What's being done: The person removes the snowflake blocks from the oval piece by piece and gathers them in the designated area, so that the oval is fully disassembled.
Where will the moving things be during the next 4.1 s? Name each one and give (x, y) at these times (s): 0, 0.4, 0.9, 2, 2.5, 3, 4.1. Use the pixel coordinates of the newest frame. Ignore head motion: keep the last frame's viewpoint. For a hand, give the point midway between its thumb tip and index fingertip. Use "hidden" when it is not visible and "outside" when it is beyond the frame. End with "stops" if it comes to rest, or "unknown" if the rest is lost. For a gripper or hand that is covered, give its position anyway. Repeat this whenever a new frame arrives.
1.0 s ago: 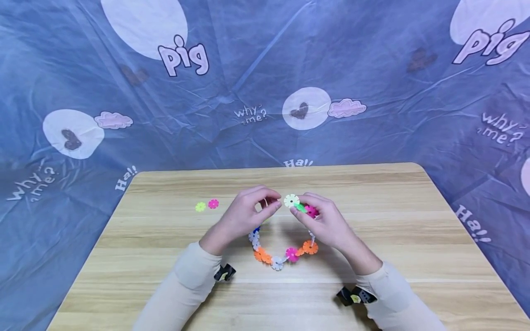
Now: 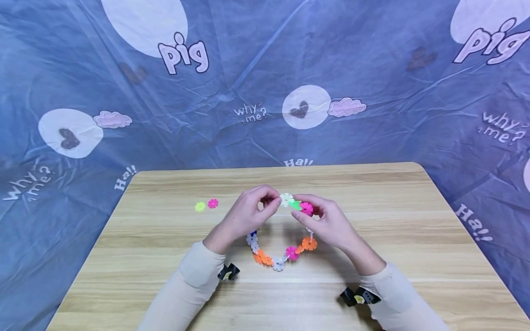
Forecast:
white snowflake block: (287, 200) (283, 197) (282, 198) (279, 201) (275, 200) (260, 196) (237, 193)
left hand: (285, 203) (287, 204) (288, 205) (286, 207) (280, 204) (265, 199) (238, 194)

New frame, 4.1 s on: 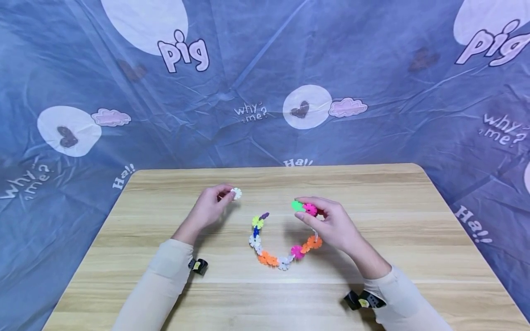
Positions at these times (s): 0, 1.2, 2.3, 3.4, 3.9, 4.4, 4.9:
white snowflake block: (236, 193) (226, 201) hidden (223, 202) stops
green snowflake block: (297, 206) (296, 208) (294, 207) (294, 207) (290, 207) (291, 207) (285, 199)
pink snowflake block: (311, 209) (308, 211) (307, 210) (307, 210) (303, 209) (302, 208) (296, 199)
left hand: (238, 194) (227, 202) (233, 200) (280, 209) (290, 211) (291, 209) (287, 204)

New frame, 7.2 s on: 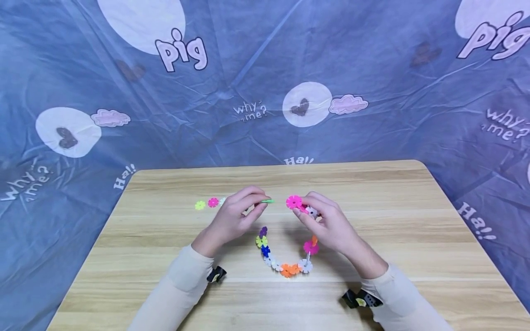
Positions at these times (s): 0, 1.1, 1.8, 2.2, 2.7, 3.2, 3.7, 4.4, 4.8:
green snowflake block: (267, 201) (226, 202) (205, 211) (201, 215) (197, 218) stops
left hand: (273, 205) (226, 205) (206, 211) (202, 216) (197, 220) (195, 218) (204, 207) (233, 204) (251, 202)

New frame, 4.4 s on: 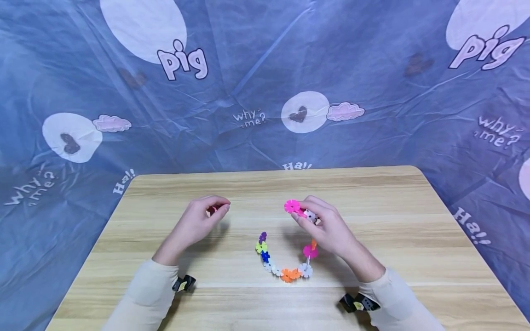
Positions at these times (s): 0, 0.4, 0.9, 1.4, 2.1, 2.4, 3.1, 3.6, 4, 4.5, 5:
pink snowflake block: (291, 206) (290, 206) (289, 207) (289, 207) (286, 207) (280, 205) (278, 206) (275, 205) (269, 203) (259, 203) (253, 201)
left hand: (232, 207) (250, 205) (272, 208) (288, 211) (293, 214) (289, 212) (287, 212) (283, 213) (278, 209) (268, 207) (257, 204)

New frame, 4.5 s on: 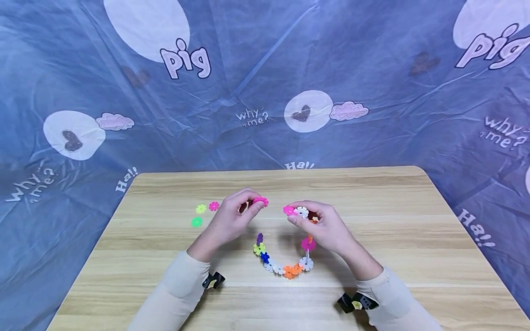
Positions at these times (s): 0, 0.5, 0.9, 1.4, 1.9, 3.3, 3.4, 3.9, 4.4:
pink snowflake block: (261, 201) (254, 200) (252, 202) (246, 203) (240, 205) (211, 209) (210, 210) (207, 216) (209, 220)
left hand: (269, 206) (258, 202) (257, 205) (251, 207) (244, 208) (212, 214) (210, 214) (210, 219) (211, 223)

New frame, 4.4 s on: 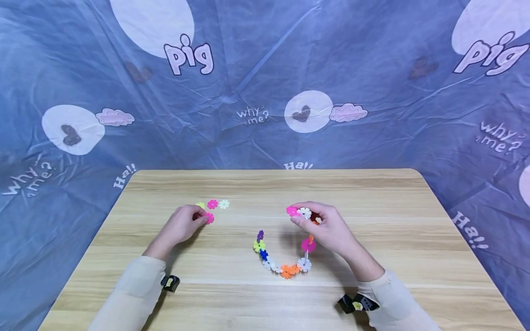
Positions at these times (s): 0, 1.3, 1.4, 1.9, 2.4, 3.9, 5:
left hand: (210, 221) (216, 209) (220, 210) (238, 210) (258, 213) (291, 217) (288, 214)

